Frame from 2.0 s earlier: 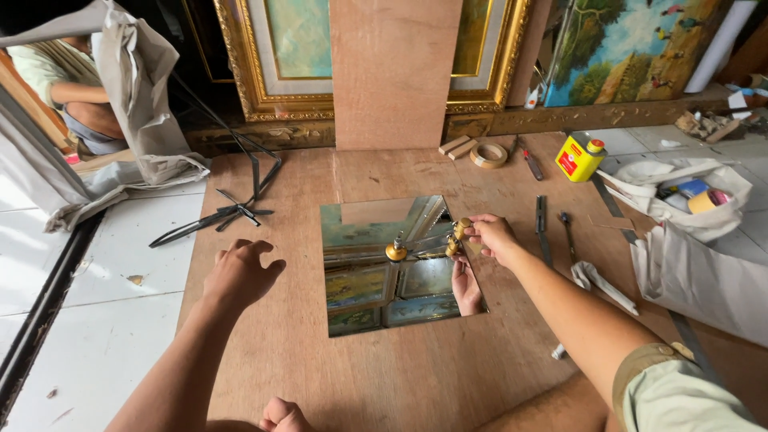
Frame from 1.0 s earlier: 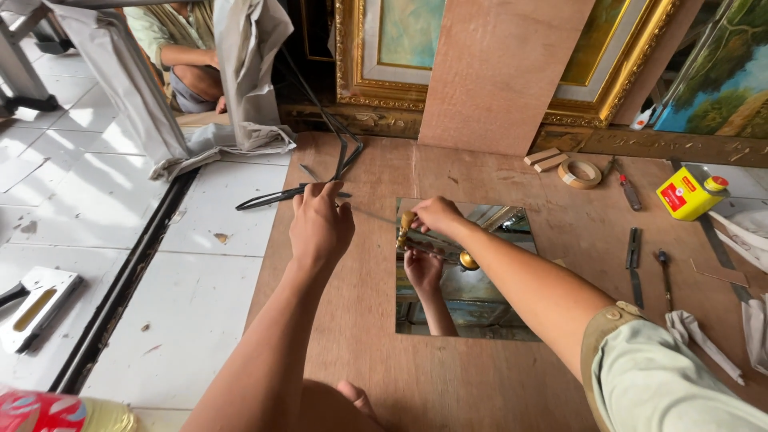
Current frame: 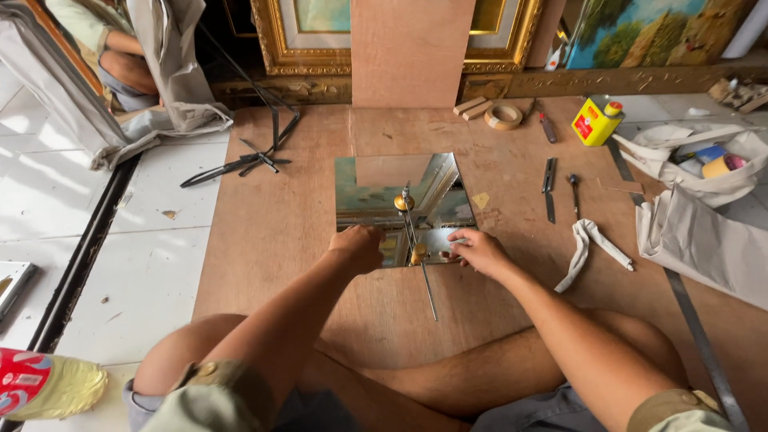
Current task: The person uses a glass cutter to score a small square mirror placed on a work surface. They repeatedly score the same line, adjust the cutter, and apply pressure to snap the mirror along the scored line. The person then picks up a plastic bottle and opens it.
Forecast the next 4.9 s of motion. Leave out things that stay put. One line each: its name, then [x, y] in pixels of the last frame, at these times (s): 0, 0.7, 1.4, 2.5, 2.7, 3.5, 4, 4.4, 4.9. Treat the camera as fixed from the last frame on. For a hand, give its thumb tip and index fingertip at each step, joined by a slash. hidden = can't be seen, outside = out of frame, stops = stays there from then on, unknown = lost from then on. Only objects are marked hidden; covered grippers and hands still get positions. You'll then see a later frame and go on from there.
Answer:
brass circle glass cutter with steel arm: [414, 240] [416, 238] [415, 239] [414, 236] [414, 235] [418, 227] [444, 225] stops
thin oil swab stick with dark round tip: [575, 196] [575, 196] [575, 196] [575, 196] [575, 196] [575, 196] [578, 184] [581, 185] [467, 249]
left hand: [375, 254]/[382, 245] [412, 267]/[410, 253] [415, 265]/[411, 256] [415, 261]/[410, 253] [415, 260]/[411, 253] [385, 255]/[387, 235] [452, 223]/[456, 227] [434, 223]/[438, 227] [404, 261]/[397, 258]
right hand: [453, 246]/[447, 241] [432, 259]/[428, 253] [426, 255]/[423, 258] [427, 248]/[422, 257] [431, 246]/[429, 262] [418, 256]/[416, 255] [574, 205]/[579, 206] [581, 201]/[579, 209] [477, 261]/[479, 268]

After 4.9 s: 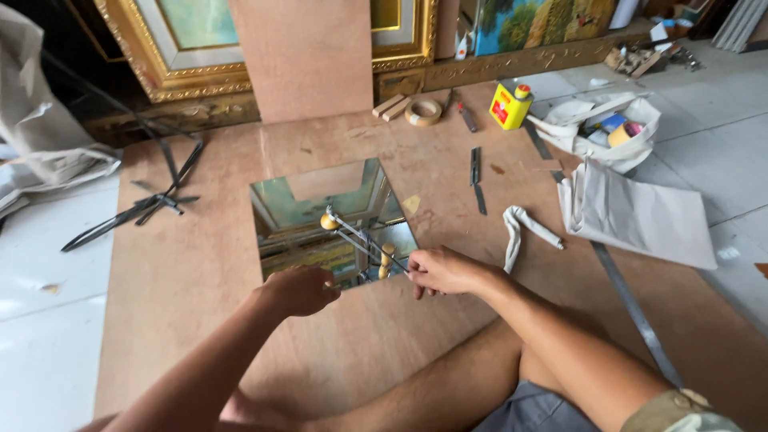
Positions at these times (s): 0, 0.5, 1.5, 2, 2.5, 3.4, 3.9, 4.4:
brass circle glass cutter with steel arm: [371, 244] [379, 242] [386, 210] [358, 181] [340, 182] [293, 232] [296, 251] [308, 249]
thin oil swab stick with dark round tip: [400, 265] [413, 274] [411, 231] [369, 185] [347, 178] [279, 214] [268, 235] [285, 228]
left hand: [338, 290]/[332, 286] [325, 330]/[319, 312] [331, 322]/[317, 310] [320, 308]/[304, 302] [315, 301]/[300, 296] [116, 191]/[123, 199] [120, 200]/[123, 210] [119, 198]/[125, 209]
right hand: [412, 276]/[416, 281] [439, 277]/[445, 284] [439, 244]/[440, 257] [389, 197]/[391, 208] [369, 192]/[372, 203] [308, 197]/[308, 207] [292, 217]/[296, 225] [310, 205]/[313, 214]

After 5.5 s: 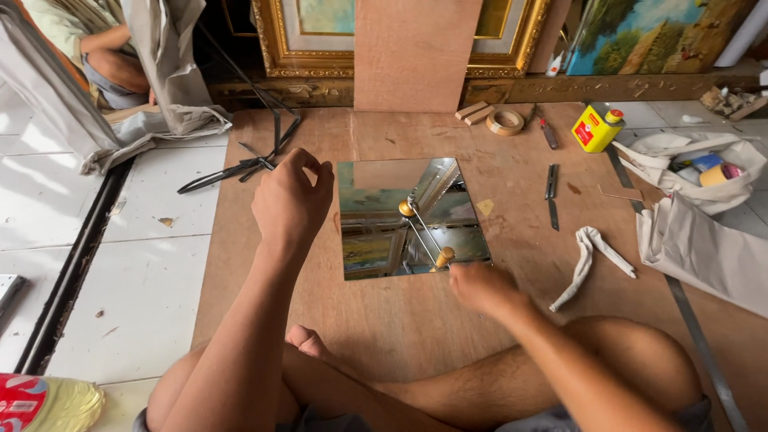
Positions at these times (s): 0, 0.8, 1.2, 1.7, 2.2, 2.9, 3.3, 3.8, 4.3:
brass circle glass cutter with steel arm: [432, 242] [462, 224] [459, 194] [447, 175] [398, 163] [386, 213] [386, 213] [355, 224] [438, 235]
thin oil swab stick with dark round tip: hidden [481, 261] [479, 220] [468, 184] [408, 161] [446, 176] [562, 228] [565, 235] [565, 235]
left hand: [325, 174]/[320, 179] [385, 228]/[374, 204] [386, 221]/[375, 199] [374, 194]/[362, 176] [345, 164]/[332, 151] [365, 187]/[355, 174] [351, 214]/[354, 204] [264, 139]/[283, 170] [337, 183]/[328, 193]
right hand: [455, 279]/[459, 288] [492, 298]/[494, 292] [477, 246]/[481, 253] [453, 207]/[458, 216] [418, 177]/[420, 186] [455, 194]/[462, 203] [548, 238]/[568, 237] [337, 203]/[342, 208] [446, 255]/[454, 234]

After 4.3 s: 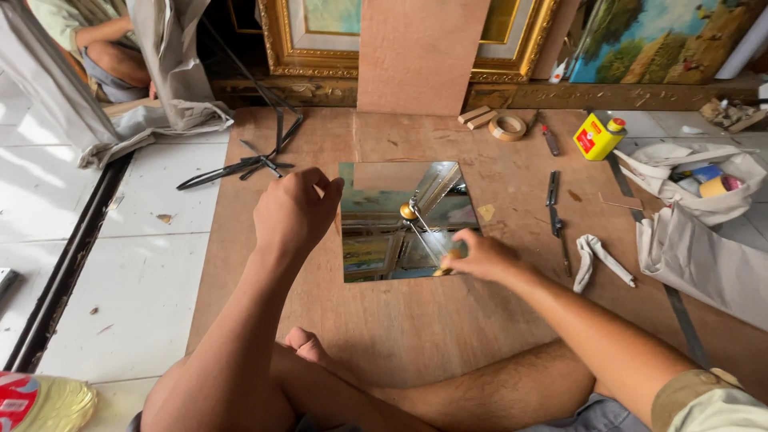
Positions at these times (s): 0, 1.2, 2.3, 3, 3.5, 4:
brass circle glass cutter with steel arm: [437, 241] [381, 187] [396, 182] [359, 207] [365, 248] [412, 251]
left hand: [337, 188]/[328, 197] [315, 151]/[311, 157] [327, 161]/[322, 165] [306, 148]/[303, 153] [311, 164]/[309, 168] [336, 191]/[333, 194]
right hand: [445, 263]/[453, 241] [362, 147]/[373, 143] [430, 162]/[432, 163] [337, 191]/[349, 190] [355, 237]/[362, 233] [405, 259]/[410, 250]

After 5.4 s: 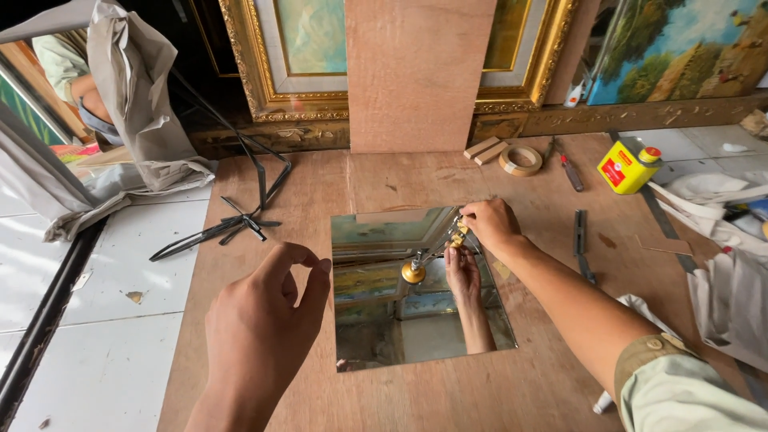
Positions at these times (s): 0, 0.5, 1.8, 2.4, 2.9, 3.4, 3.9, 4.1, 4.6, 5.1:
brass circle glass cutter with steel arm: [445, 238] [411, 234] [352, 294] [403, 327] [441, 317] [464, 296] [455, 272] [484, 270] [478, 280] [476, 279]
left hand: [319, 266]/[308, 281] [297, 245]/[289, 259] [287, 273]/[276, 270] [335, 303]/[323, 299] [463, 340]/[471, 323] [499, 309]/[500, 285] [506, 269]/[496, 256] [491, 279]/[493, 254] [369, 343]/[367, 315] [393, 338]/[387, 318]
right hand: [463, 219]/[462, 212] [413, 201]/[406, 195] [334, 295]/[329, 296] [393, 350]/[385, 357] [458, 353]/[456, 357] [497, 318]/[496, 320] [495, 289]/[489, 287] [497, 287]/[490, 281] [490, 282]/[484, 272] [494, 278]/[491, 269]

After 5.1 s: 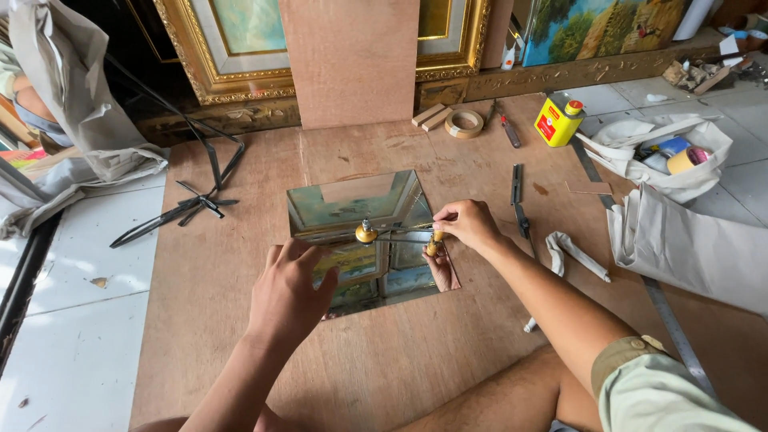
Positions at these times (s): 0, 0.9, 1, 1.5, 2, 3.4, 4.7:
brass circle glass cutter with steel arm: [418, 227] [417, 230] [401, 206] [314, 220] [314, 220] [293, 236] [358, 275]
left hand: [334, 276]/[329, 261] [317, 260]/[313, 251] [305, 253]/[303, 245] [316, 257]/[316, 244] [351, 274]/[339, 246] [170, 202]/[173, 191] [240, 214]/[244, 205]
right hand: [437, 226]/[434, 218] [435, 227]/[447, 208] [453, 181]/[465, 173] [469, 231]/[464, 230] [466, 215]/[452, 212] [282, 219]/[283, 220] [335, 272]/[335, 272]

